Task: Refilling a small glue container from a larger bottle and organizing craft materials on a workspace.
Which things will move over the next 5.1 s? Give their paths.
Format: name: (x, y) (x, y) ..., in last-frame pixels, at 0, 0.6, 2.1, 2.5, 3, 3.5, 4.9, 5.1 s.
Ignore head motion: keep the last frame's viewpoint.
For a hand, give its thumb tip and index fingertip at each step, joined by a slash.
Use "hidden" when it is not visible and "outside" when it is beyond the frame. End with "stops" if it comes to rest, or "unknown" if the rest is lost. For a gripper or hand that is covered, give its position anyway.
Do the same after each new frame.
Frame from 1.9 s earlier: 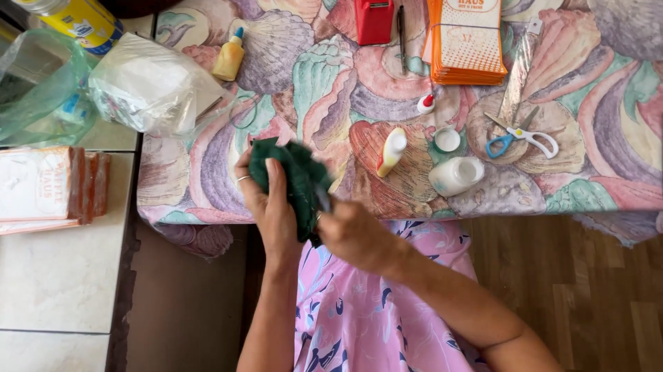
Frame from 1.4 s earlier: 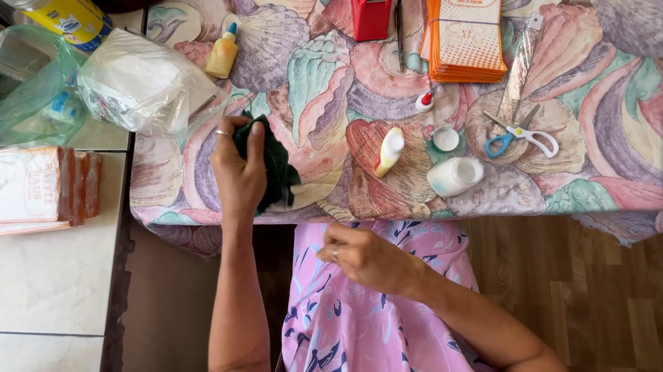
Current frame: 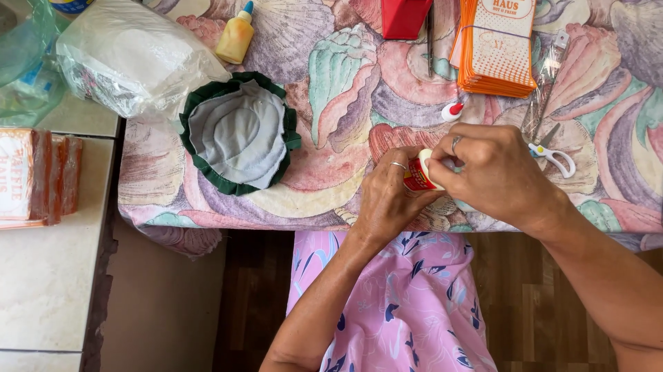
left hand: (444, 188)/(417, 154) (438, 189)/(419, 152) (424, 207)/(438, 157) (435, 197)/(447, 149) (426, 203)/(446, 142) (503, 223)/(519, 178) (485, 220)/(471, 164) (486, 220)/(482, 180)
right hand: (437, 151)/(448, 165) (434, 161)/(430, 163) (475, 149)/(469, 158) (548, 146)/(540, 164) (538, 178)/(525, 184) (519, 200)/(520, 194) (546, 213)/(537, 222) (568, 236)/(554, 246)

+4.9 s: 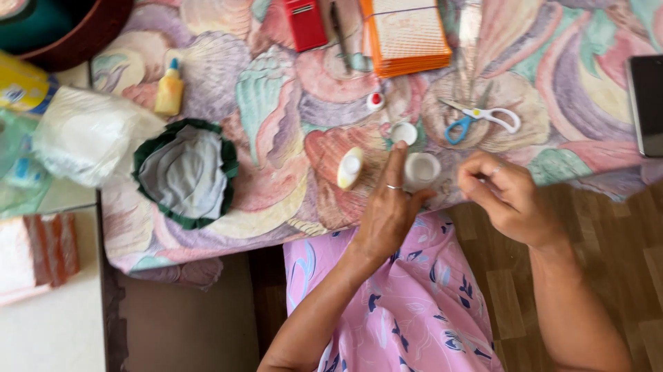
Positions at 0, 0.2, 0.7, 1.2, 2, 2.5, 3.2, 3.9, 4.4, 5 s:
green and gray round cloth: (184, 174) (184, 174) (184, 174) (233, 186) (220, 169) (227, 171) (192, 176) (180, 187) stops
green screw cap with white lining: (403, 134) (403, 134) (403, 134) (403, 134) (403, 134) (403, 134) (403, 134) (411, 128) (430, 156) (428, 167)
left hand: (432, 196)/(398, 146) (424, 197)/(401, 162) (272, 198)/(254, 191) (234, 234)/(212, 201) (219, 192)/(206, 175) (212, 181)/(215, 169) (156, 179)/(156, 167) (410, 212)/(412, 194) (438, 183)/(397, 143) (430, 183)/(400, 145)
right hand: (464, 179)/(463, 189) (474, 199)/(469, 211) (404, 200)/(406, 212) (247, 185)/(250, 191) (234, 221)/(244, 220) (236, 230)/(235, 223) (256, 252)/(272, 250) (413, 142)/(390, 126) (427, 178)/(433, 151) (424, 183)/(412, 155)

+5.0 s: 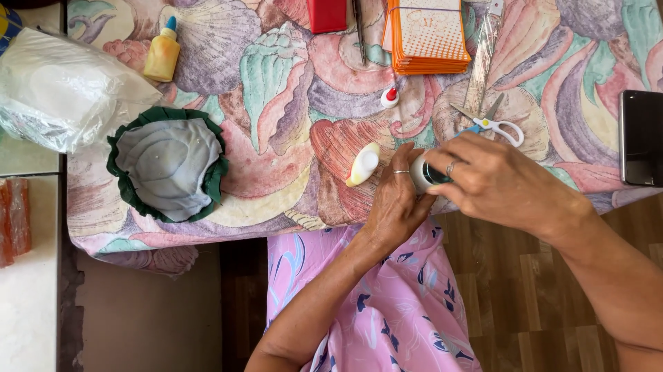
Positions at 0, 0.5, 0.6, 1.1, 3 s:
white wide-neck plastic bottle: (422, 174) (420, 172) (421, 173) (423, 174) (120, 6)
left hand: (436, 188)/(412, 146) (435, 188)/(411, 151) (435, 191)/(413, 151) (437, 191)/(416, 152) (156, 3)/outside
right hand: (434, 188)/(427, 157) (419, 196)/(448, 145) (422, 201)/(445, 144) (455, 180)/(421, 156) (419, 163)/(419, 150)

